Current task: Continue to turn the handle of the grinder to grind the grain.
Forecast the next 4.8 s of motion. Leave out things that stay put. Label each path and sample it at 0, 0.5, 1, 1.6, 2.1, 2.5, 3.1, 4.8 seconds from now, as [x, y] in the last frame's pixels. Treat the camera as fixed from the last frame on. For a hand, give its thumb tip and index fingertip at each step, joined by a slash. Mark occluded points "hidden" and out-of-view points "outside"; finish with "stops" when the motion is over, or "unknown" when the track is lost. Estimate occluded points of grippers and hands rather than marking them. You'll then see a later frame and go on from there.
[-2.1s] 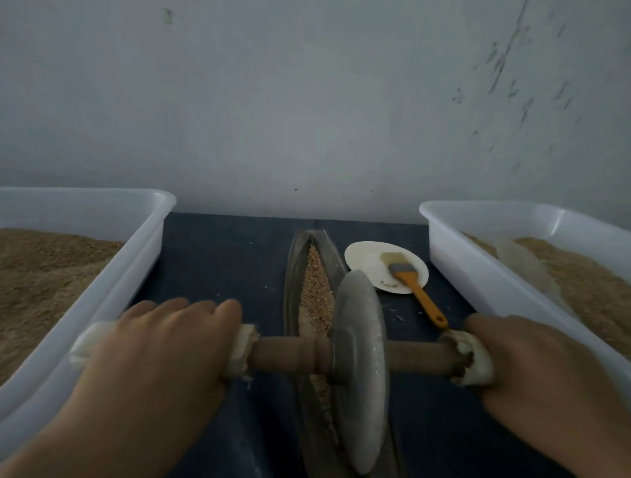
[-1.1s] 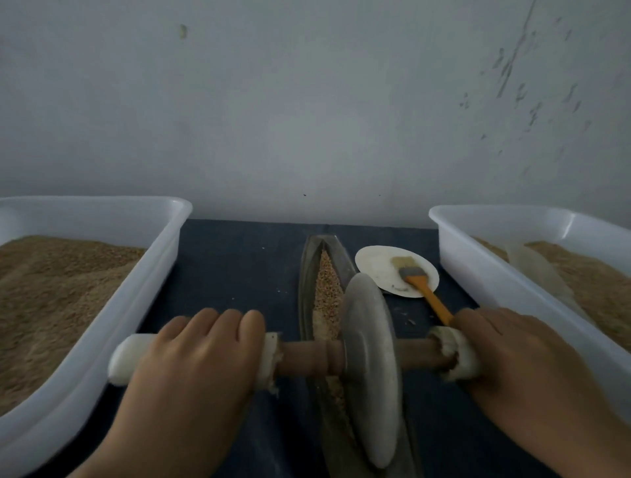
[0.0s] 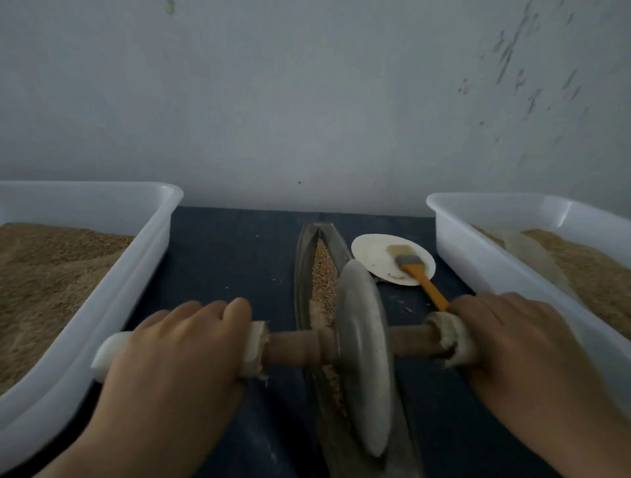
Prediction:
metal grinding wheel with wooden handle: [363, 351] [334, 257] [345, 329] [332, 254] [341, 264] [352, 336] [339, 265] [338, 316]
left hand: [226, 403]/[236, 357] [255, 254]/[256, 247] [254, 348]/[245, 337] [255, 248]/[255, 243] [266, 258]/[264, 249] [236, 385]/[238, 349] [255, 265]/[257, 248] [253, 320]/[244, 311]
right hand: [467, 391]/[457, 352] [402, 249]/[400, 247] [440, 344]/[439, 317] [407, 249]/[400, 239] [410, 264]/[406, 259] [462, 357]/[456, 333] [416, 263]/[409, 256] [429, 326]/[423, 301]

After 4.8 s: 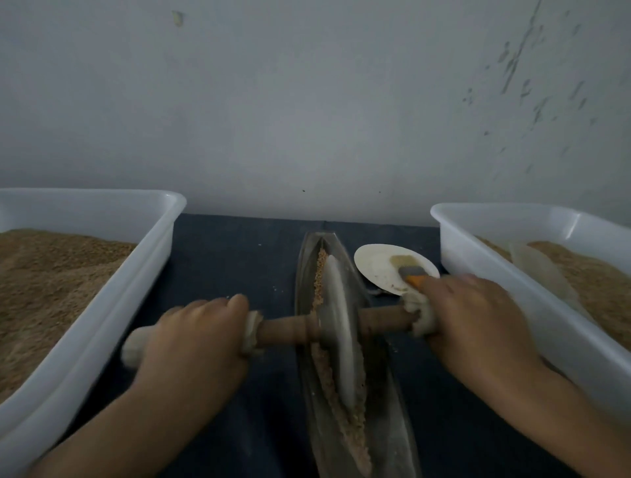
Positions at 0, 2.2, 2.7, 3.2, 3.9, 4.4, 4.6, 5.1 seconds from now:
metal grinding wheel with wooden handle: [339, 329] [339, 336] [337, 281] [370, 369] [331, 288] [360, 353] [337, 287] [334, 292]
left hand: [252, 332]/[243, 323] [242, 336]/[231, 333] [256, 282]/[252, 271] [221, 387]/[222, 358] [235, 292]/[231, 290] [212, 357]/[206, 350] [229, 290]/[230, 286] [229, 294]/[224, 294]
right hand: [432, 341]/[426, 315] [431, 347]/[427, 319] [402, 289]/[405, 283] [456, 406]/[456, 372] [418, 291]/[416, 282] [456, 377]/[452, 355] [414, 282]/[408, 275] [430, 297]/[424, 286]

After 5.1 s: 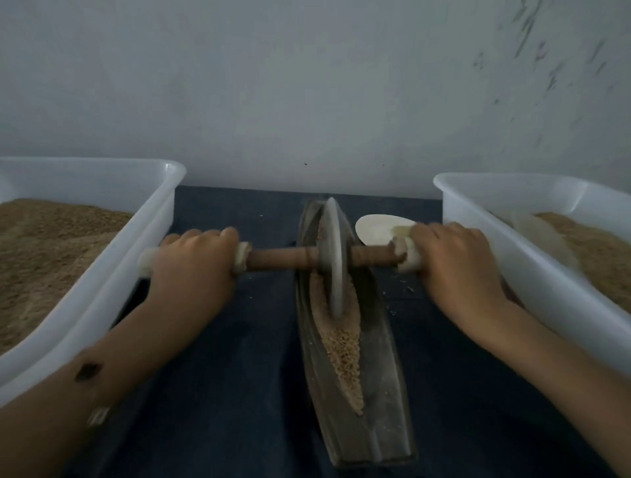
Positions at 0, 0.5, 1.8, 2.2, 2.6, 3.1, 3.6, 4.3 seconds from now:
metal grinding wheel with wooden handle: [333, 257] [355, 302] [343, 257] [335, 240] [378, 333] [333, 233] [366, 319] [339, 236]
left hand: [231, 259]/[225, 258] [201, 323]/[208, 307] [239, 256]/[239, 246] [244, 238]/[243, 231] [205, 354]/[222, 318] [244, 231]/[244, 225] [212, 346]/[221, 325] [252, 227]/[253, 220]
right hand: [429, 263]/[423, 252] [456, 332]/[455, 309] [419, 261]/[415, 253] [422, 238]/[419, 236] unknown

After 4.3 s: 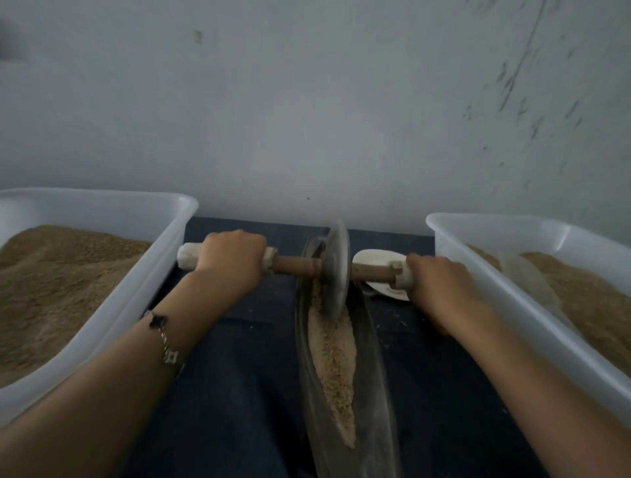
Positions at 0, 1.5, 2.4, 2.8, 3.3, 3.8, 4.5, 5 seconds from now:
metal grinding wheel with wooden handle: [336, 270] [356, 349] [360, 357] [323, 280] [337, 320] [346, 302] [355, 336] [333, 291]
left hand: [257, 259]/[258, 253] [218, 374]/[234, 344] [225, 370]/[235, 354] [251, 284]/[249, 277] [269, 315]/[261, 302] [274, 295]/[269, 285] [244, 359]/[252, 328] [249, 310]/[254, 288]
right hand: [411, 275]/[406, 270] [446, 386]/[450, 355] [447, 400]/[441, 360] [405, 268]/[395, 256] [429, 348]/[418, 308] [407, 303]/[396, 279] [426, 343]/[431, 334] [421, 300]/[411, 281]

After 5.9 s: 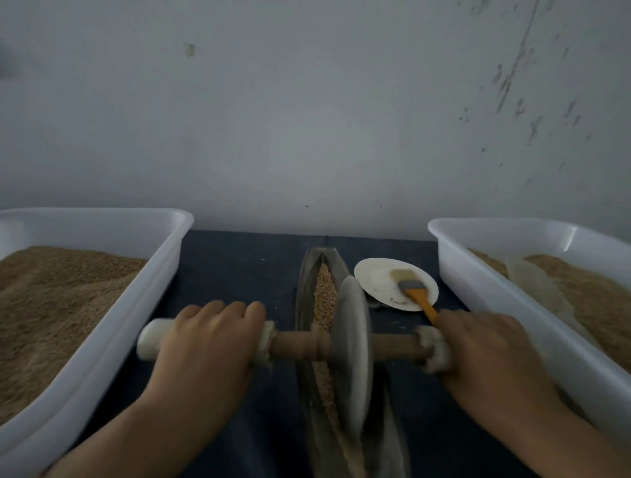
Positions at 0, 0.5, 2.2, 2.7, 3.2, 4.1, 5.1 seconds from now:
metal grinding wheel with wooden handle: [351, 352] [337, 290] [349, 330] [337, 300] [351, 358] [362, 378] [362, 369]
left hand: [241, 385]/[252, 351] [262, 285]/[261, 274] [229, 330]/[230, 320] [241, 300]/[238, 293] [218, 354]/[216, 345] [193, 433]/[199, 401] [214, 421]/[224, 385]
right hand: [444, 385]/[440, 354] [404, 293]/[404, 285] [437, 348]/[435, 330] [431, 306]/[425, 295] [464, 367]/[457, 351] [487, 393]/[477, 372] [471, 391]/[463, 369]

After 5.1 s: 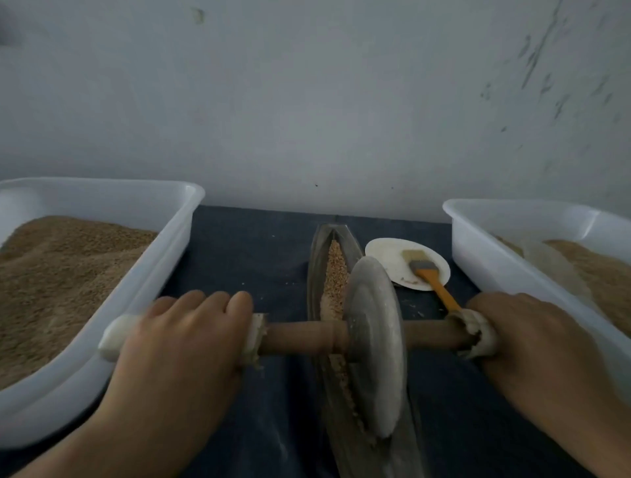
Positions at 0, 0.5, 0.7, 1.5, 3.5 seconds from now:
metal grinding wheel with wooden handle: [375, 342] [336, 249] [341, 262] [338, 256] [351, 289]
left hand: [229, 385]/[240, 351] [270, 251]/[270, 247] [273, 258]/[272, 253] [265, 256]/[260, 255] [255, 278]/[251, 276]
right hand: [481, 368]/[477, 345] [410, 241]/[400, 234] [412, 267]/[408, 257] [426, 258]/[417, 250] [445, 304]/[436, 284]

